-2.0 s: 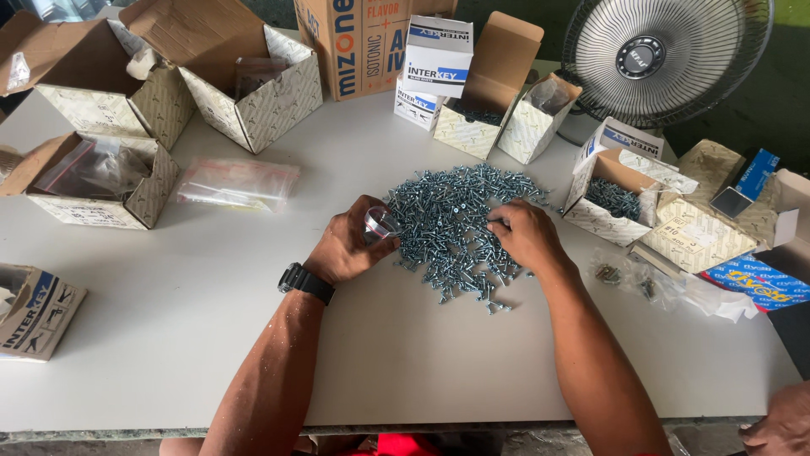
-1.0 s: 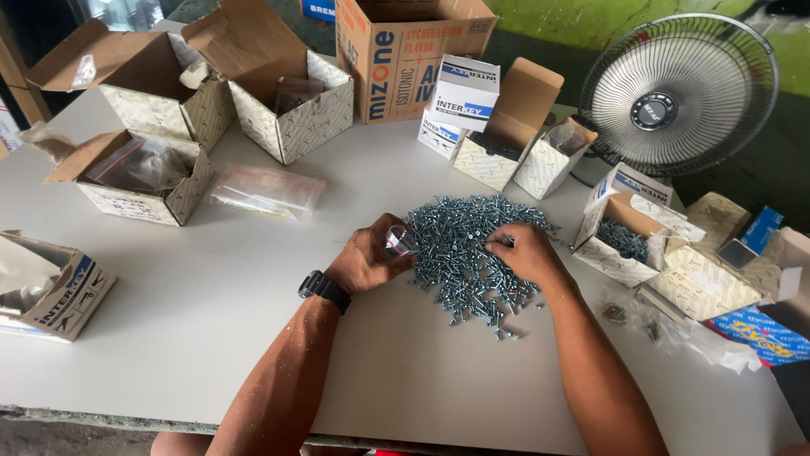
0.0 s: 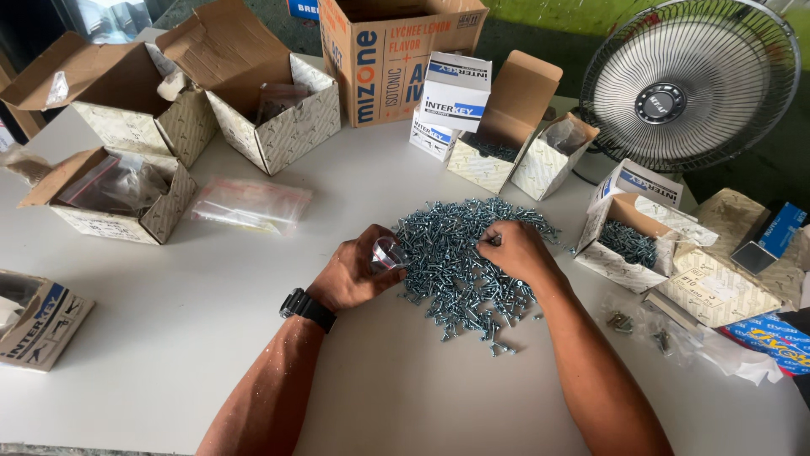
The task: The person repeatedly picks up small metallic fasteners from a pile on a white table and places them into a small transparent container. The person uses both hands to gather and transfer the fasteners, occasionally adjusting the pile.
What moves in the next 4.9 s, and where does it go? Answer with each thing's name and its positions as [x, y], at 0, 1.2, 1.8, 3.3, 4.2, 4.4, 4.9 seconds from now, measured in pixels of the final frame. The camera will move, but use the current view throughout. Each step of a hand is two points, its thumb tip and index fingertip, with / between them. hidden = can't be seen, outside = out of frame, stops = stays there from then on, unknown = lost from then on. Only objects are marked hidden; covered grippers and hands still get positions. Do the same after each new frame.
handful of metal screws: [492, 241] [525, 234] [498, 232] [505, 238] [491, 238] [491, 236] [546, 225]
right hand: [478, 244]/[481, 241] [518, 216]/[514, 215] [484, 232]/[479, 226] [496, 239]/[498, 238] [471, 237]/[479, 236] [474, 236]/[483, 237] [534, 199]/[535, 211]

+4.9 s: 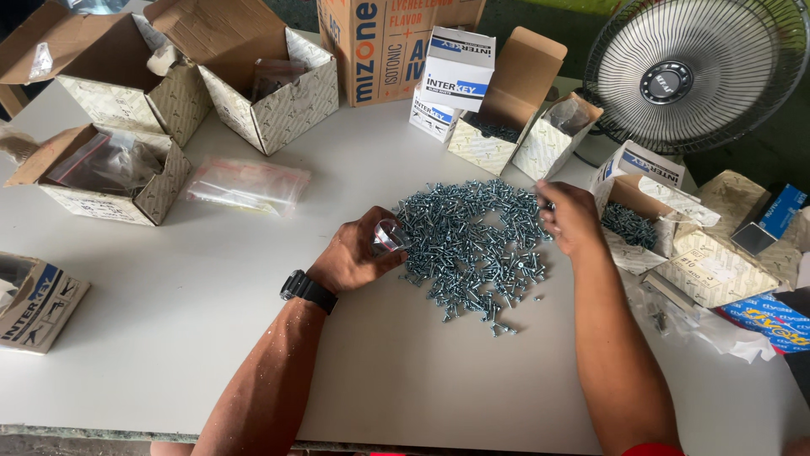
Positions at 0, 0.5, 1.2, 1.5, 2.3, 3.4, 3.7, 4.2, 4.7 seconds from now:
handful of metal screws: [548, 206] [527, 210] [558, 197] [539, 207] [534, 205] [531, 210] [529, 215] [536, 205] [418, 225]
right hand: [537, 180]/[538, 193] [517, 211]/[515, 208] [543, 188]/[540, 188] [536, 202]/[537, 198] [530, 201]/[529, 193] [517, 213]/[520, 210] [520, 222]/[522, 229] [545, 187]/[526, 190] [406, 222]/[398, 221]

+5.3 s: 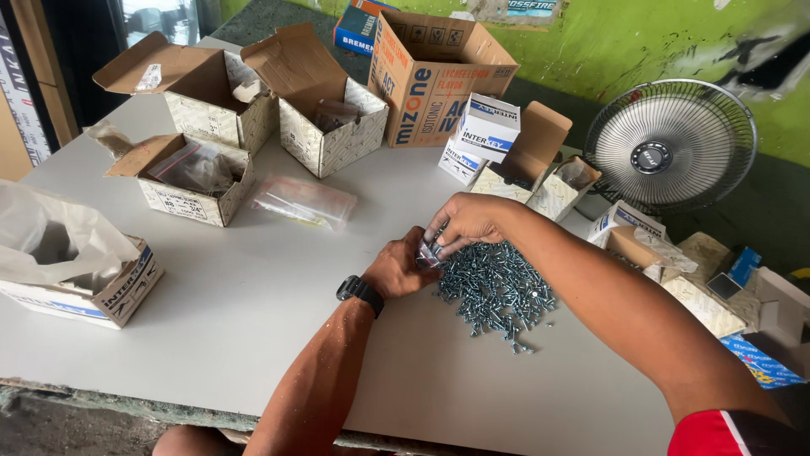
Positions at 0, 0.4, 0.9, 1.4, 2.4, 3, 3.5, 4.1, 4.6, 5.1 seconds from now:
right hand: [442, 245]/[427, 241] [447, 242]/[432, 232] [522, 323]/[559, 275] [518, 305]/[519, 285] [514, 280]/[516, 277] [544, 255]/[527, 258] [510, 274]/[511, 273] [516, 296]/[509, 287] [523, 283]/[520, 280] [519, 296]/[517, 291]

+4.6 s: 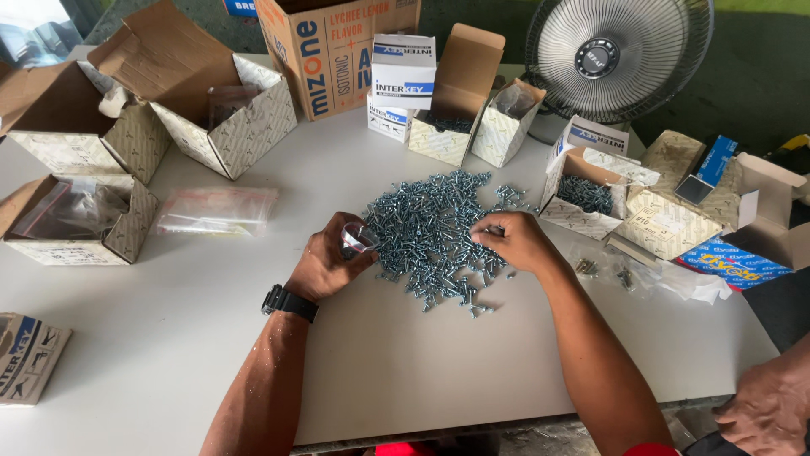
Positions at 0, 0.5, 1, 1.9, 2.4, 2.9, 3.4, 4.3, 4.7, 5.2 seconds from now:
handful of metal screws: [492, 231] [484, 241] [502, 230] [519, 222] [532, 234] [527, 238] [525, 239] [537, 245] [534, 230] [522, 238]
right hand: [476, 234]/[471, 232] [476, 248]/[473, 243] [494, 215]/[491, 215] [505, 222]/[505, 228] [507, 252]/[506, 231] [506, 248]/[505, 235] [509, 238]/[507, 235] [521, 225]/[522, 227] [505, 232]/[513, 226] [502, 246]/[506, 237]

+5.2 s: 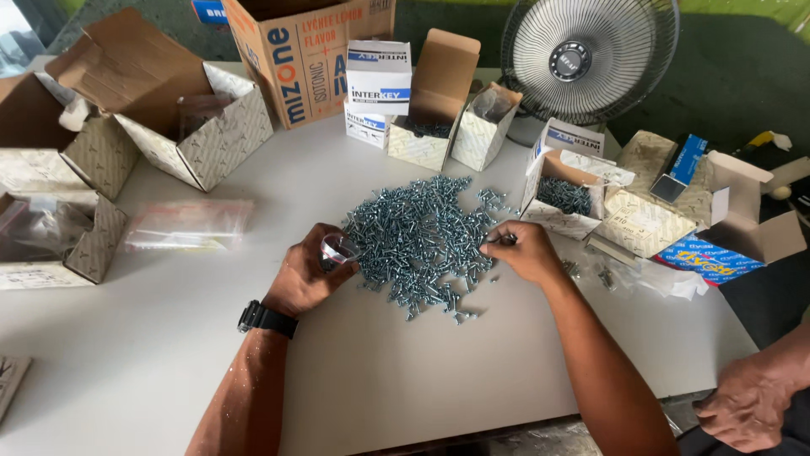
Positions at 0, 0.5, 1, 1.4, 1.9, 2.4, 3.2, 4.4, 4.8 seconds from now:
handful of metal screws: [504, 239] [505, 236] [512, 230] [504, 240] [505, 231] [496, 244] [501, 231] [495, 263] [489, 268]
right hand: [484, 248]/[488, 239] [484, 243]/[484, 231] [492, 232]/[494, 229] [479, 249]/[480, 235] [489, 236]/[488, 234] [476, 251]/[474, 242] [473, 231]/[477, 231] [478, 280]/[473, 275] [477, 281]/[473, 275]

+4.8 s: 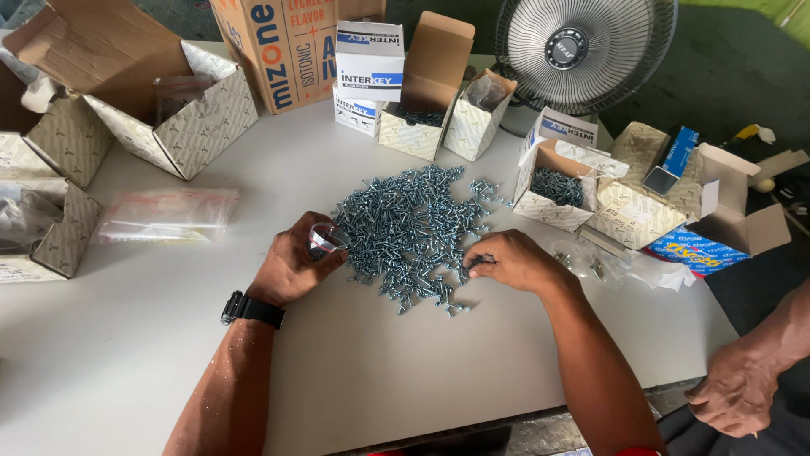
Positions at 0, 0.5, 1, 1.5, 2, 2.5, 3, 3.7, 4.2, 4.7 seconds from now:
handful of metal screws: [482, 260] [503, 247] [489, 250] [483, 259] [496, 247] [486, 248] [501, 239] [484, 255] [495, 243] [473, 261]
right hand: [471, 273]/[466, 267] [499, 235]/[492, 236] [465, 263]/[467, 257] [472, 273]/[471, 267] [477, 259]/[479, 260] [472, 264]/[472, 257] [488, 234]/[483, 236] [469, 270]/[468, 265] [500, 227]/[484, 234] [457, 279]/[455, 267]

